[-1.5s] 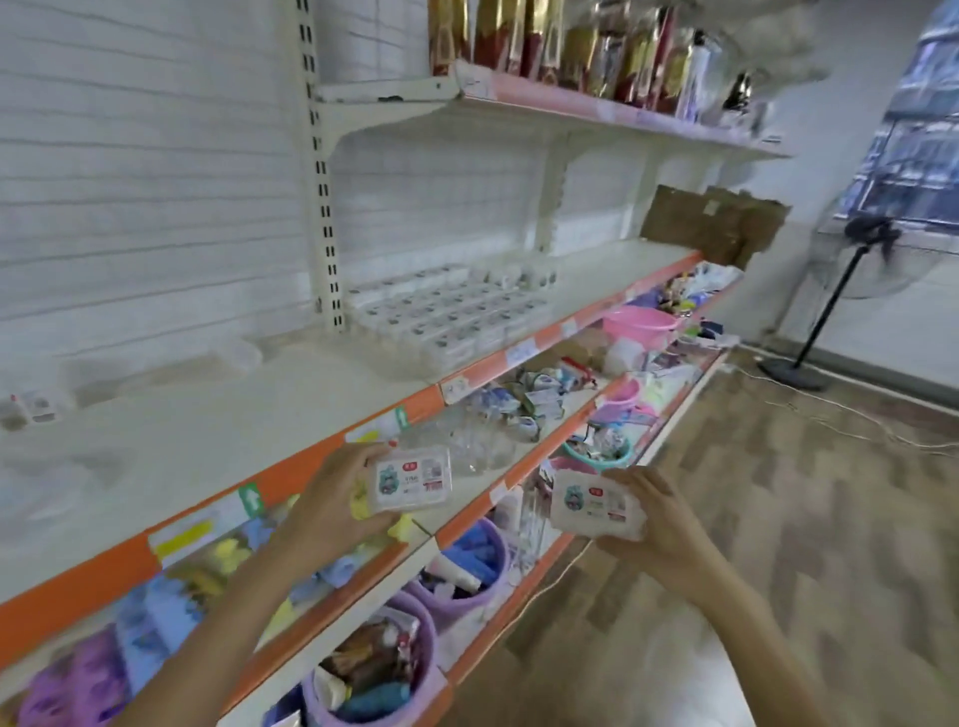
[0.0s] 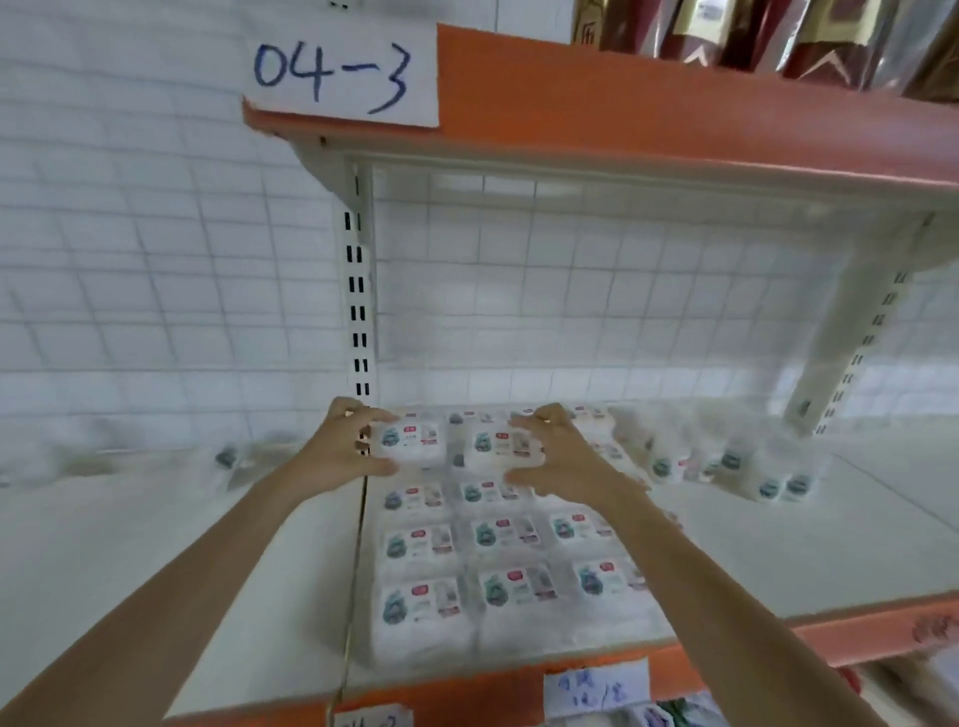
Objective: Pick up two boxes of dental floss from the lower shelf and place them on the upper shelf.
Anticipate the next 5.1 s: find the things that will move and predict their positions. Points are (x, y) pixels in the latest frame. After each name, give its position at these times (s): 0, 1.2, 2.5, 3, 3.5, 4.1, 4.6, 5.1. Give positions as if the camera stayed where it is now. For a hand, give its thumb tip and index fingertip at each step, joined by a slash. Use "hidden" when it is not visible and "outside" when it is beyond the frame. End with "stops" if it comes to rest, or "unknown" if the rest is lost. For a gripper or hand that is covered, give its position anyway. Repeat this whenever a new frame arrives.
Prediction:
clear dental floss box: (408, 439) (421, 450) (417, 479) hidden hidden hidden hidden hidden
clear dental floss box: (502, 444) (482, 444) (489, 477) hidden hidden hidden hidden hidden
left hand: (396, 469)/(397, 419) (410, 467)/(382, 435) outside/(8, 711) outside unknown
right hand: (502, 476)/(507, 418) (482, 463)/(477, 434) (320, 660)/(297, 604) outside outside outside outside outside

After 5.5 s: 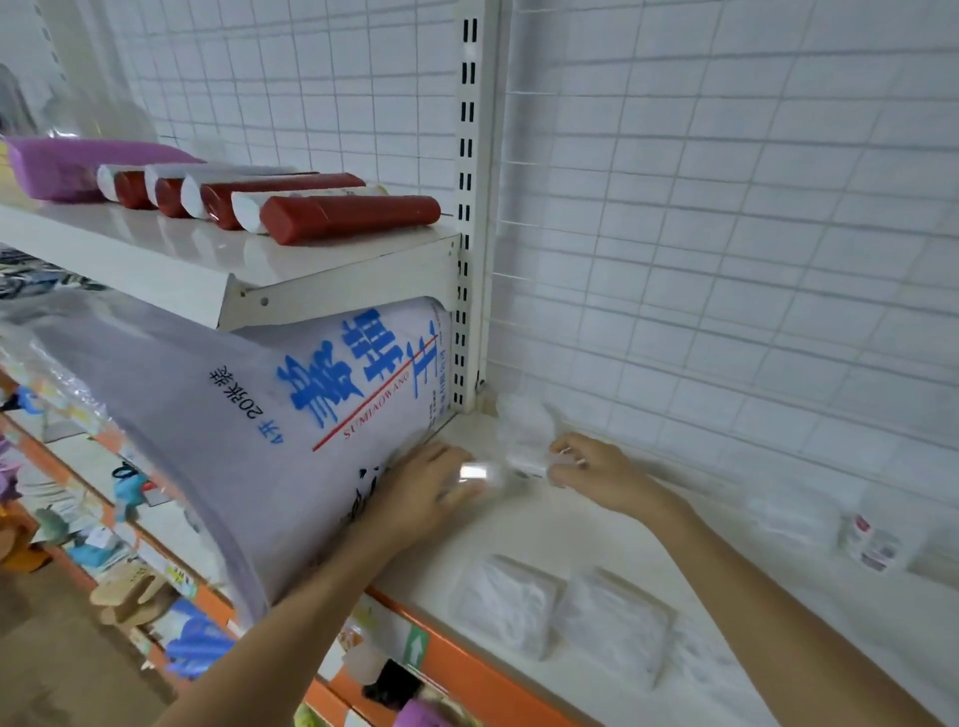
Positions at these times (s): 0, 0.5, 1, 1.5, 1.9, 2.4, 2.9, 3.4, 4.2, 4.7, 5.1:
clear dental floss box: (477, 477) (491, 497) (492, 500) (543, 489) outside hidden hidden hidden hidden outside hidden
clear dental floss box: (536, 460) (574, 512) (571, 514) (686, 531) outside hidden hidden hidden hidden hidden hidden
left hand: (486, 478)/(475, 459) (493, 453)/(491, 476) (488, 528)/(483, 467) (534, 527)/(536, 451) outside unknown
right hand: (546, 470)/(545, 459) (584, 482)/(580, 493) (586, 551)/(589, 483) (695, 567)/(707, 480) outside unknown

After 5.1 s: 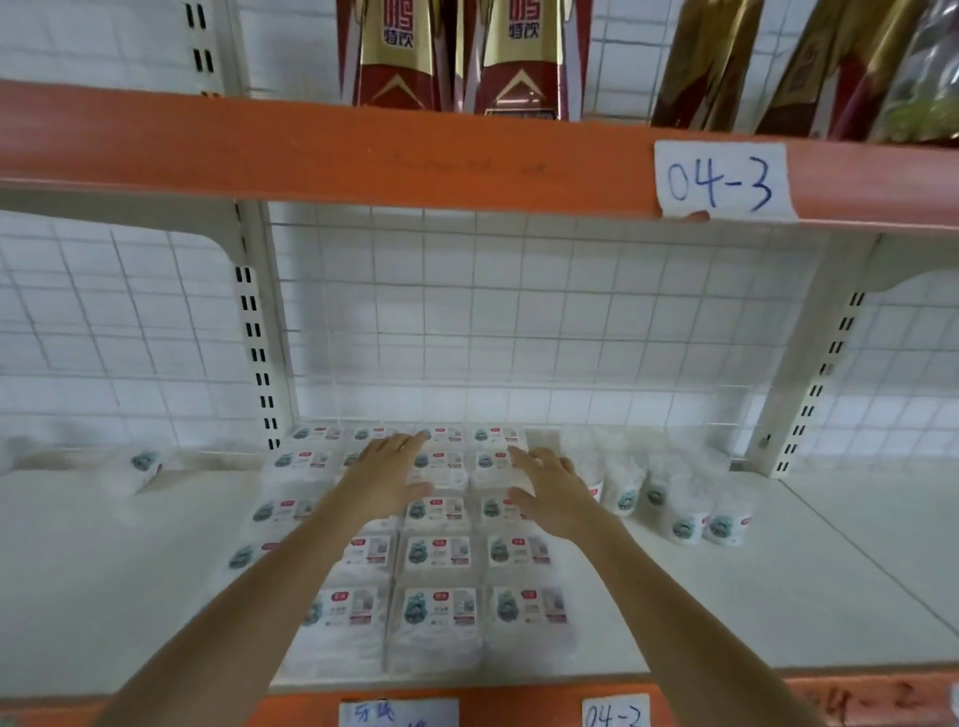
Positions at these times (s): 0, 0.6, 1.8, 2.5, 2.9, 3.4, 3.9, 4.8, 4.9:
left hand: (433, 479)/(428, 424) (380, 667)/(380, 628) unknown
right hand: (511, 485)/(509, 445) (588, 689)/(578, 626) outside outside outside outside outside outside outside

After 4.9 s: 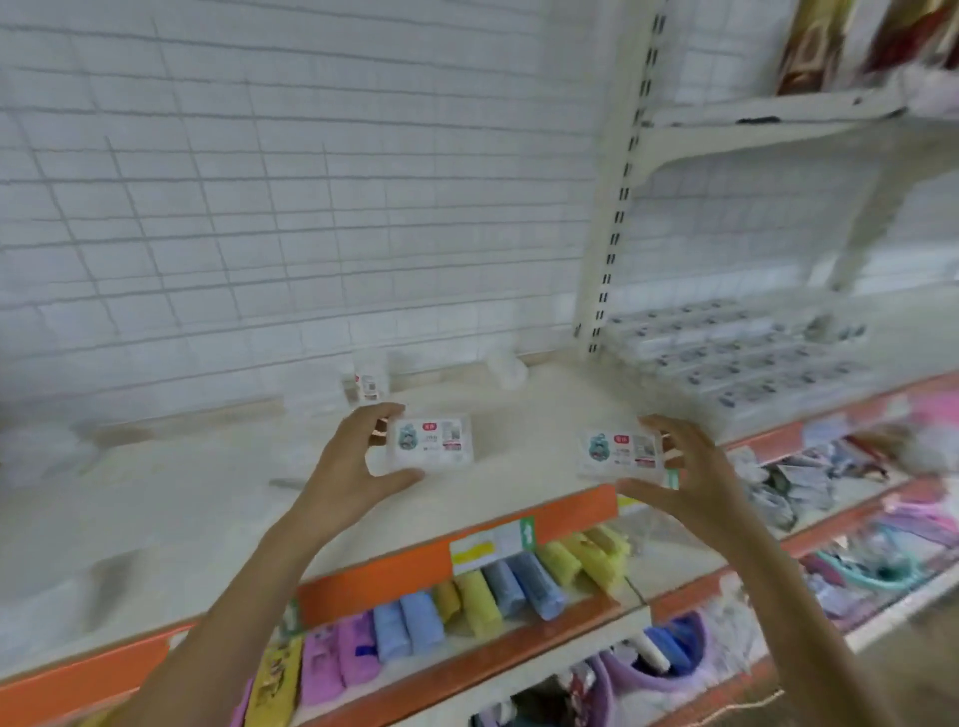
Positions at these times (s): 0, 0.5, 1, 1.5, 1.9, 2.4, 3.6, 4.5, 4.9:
clear dental floss box: (429, 441) (760, 507) (839, 448) (777, 330) (771, 337) (770, 334) (855, 325) hidden hidden
clear dental floss box: (622, 453) outside outside (905, 344) (820, 329) (806, 326) (893, 320) hidden hidden
left hand: (430, 477)/(406, 409) (755, 544)/(733, 476) (843, 473)/(817, 417) (788, 344)/(754, 313) (776, 349)/(736, 326) (760, 349)/(730, 334) (843, 481)/(790, 481) outside (331, 683)/(264, 661)
right hand: (618, 487)/(637, 423) outside outside (904, 361)/(900, 332) (821, 342)/(801, 324) (800, 343)/(790, 327) (885, 415)/(855, 397) (625, 528)/(595, 503) (456, 425)/(432, 402)

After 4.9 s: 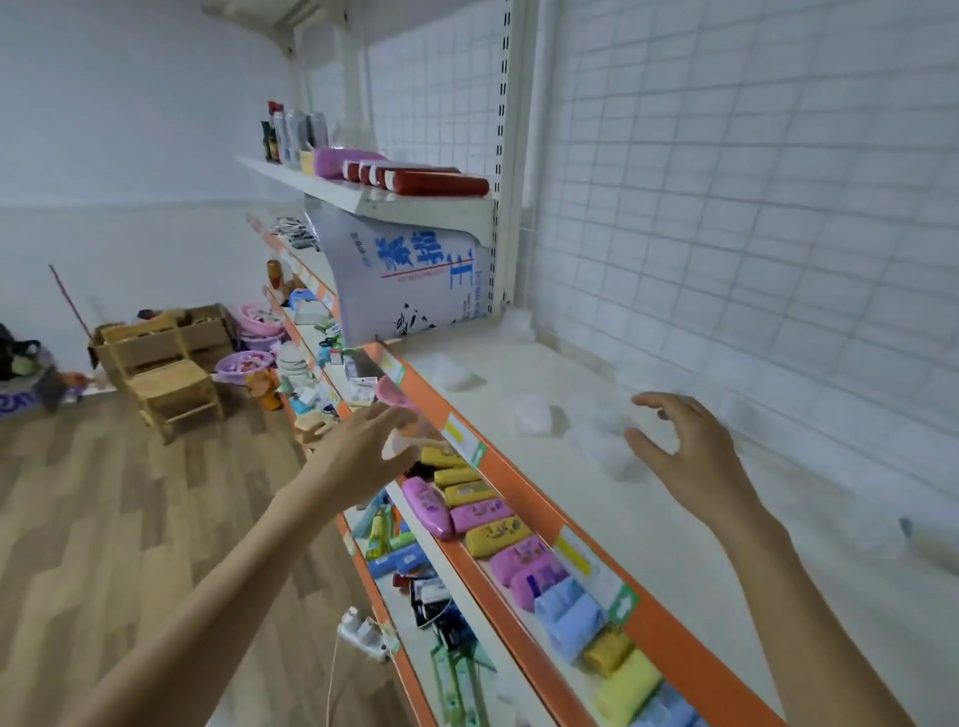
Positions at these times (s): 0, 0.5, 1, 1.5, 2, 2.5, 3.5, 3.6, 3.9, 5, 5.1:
clear dental floss box: hidden (649, 379) (649, 379) (648, 383) (628, 363) (608, 375) (612, 371) (623, 386) (684, 515) outside outside
clear dental floss box: hidden (641, 392) (641, 392) (643, 395) (640, 381) (650, 395) (705, 461) (731, 492) outside hidden hidden
left hand: (419, 441)/(420, 409) (529, 338)/(534, 322) (622, 378)/(633, 353) (628, 389)/(644, 362) (616, 353)/(617, 360) (599, 347)/(600, 360) (585, 381)/(614, 350) (586, 388)/(630, 359) (624, 507)/(694, 477) outside outside
right hand: (629, 433)/(630, 403) (675, 367)/(686, 349) (636, 396)/(676, 372) (626, 410)/(665, 395) (637, 387)/(662, 383) (667, 393)/(666, 388) (687, 487)/(749, 449) (704, 522)/(781, 486) outside unknown

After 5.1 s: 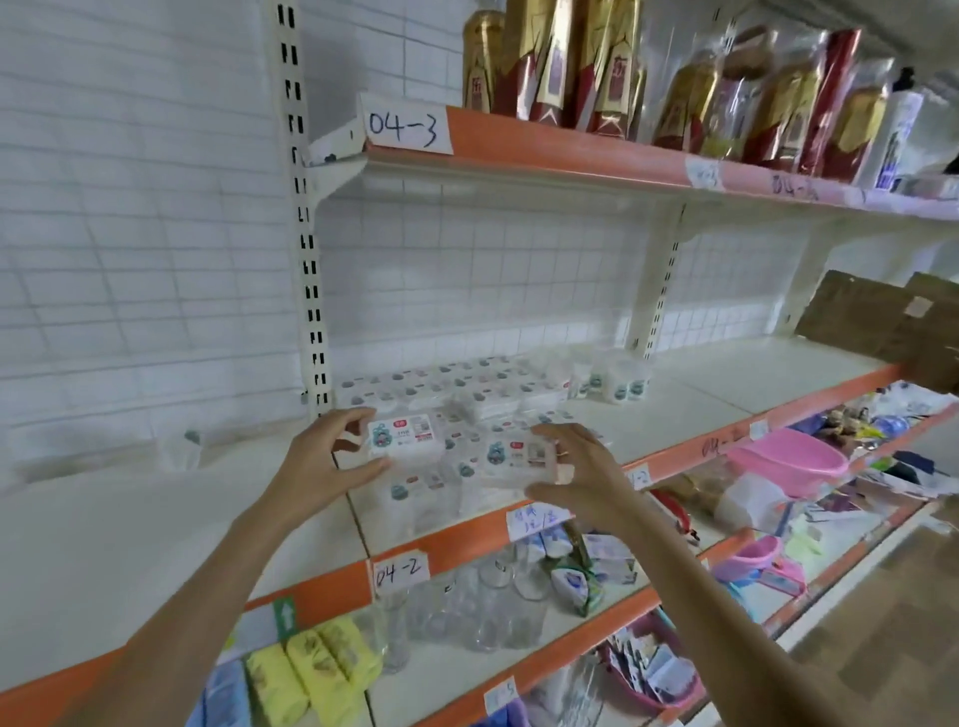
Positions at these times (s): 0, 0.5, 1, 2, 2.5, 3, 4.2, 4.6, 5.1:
clear dental floss box: (403, 436) (380, 415) (384, 419) (394, 417) (394, 417) hidden hidden hidden hidden
clear dental floss box: (518, 457) (449, 404) (443, 404) (446, 407) (446, 407) hidden hidden hidden hidden
left hand: (386, 464)/(381, 414) (371, 431)/(355, 407) (379, 436)/(358, 414) (397, 447)/(376, 431) outside unknown
right hand: (527, 488)/(530, 427) (458, 422)/(449, 380) (455, 412)/(440, 397) (517, 444)/(504, 433) (579, 684)/(554, 651) outside outside outside outside

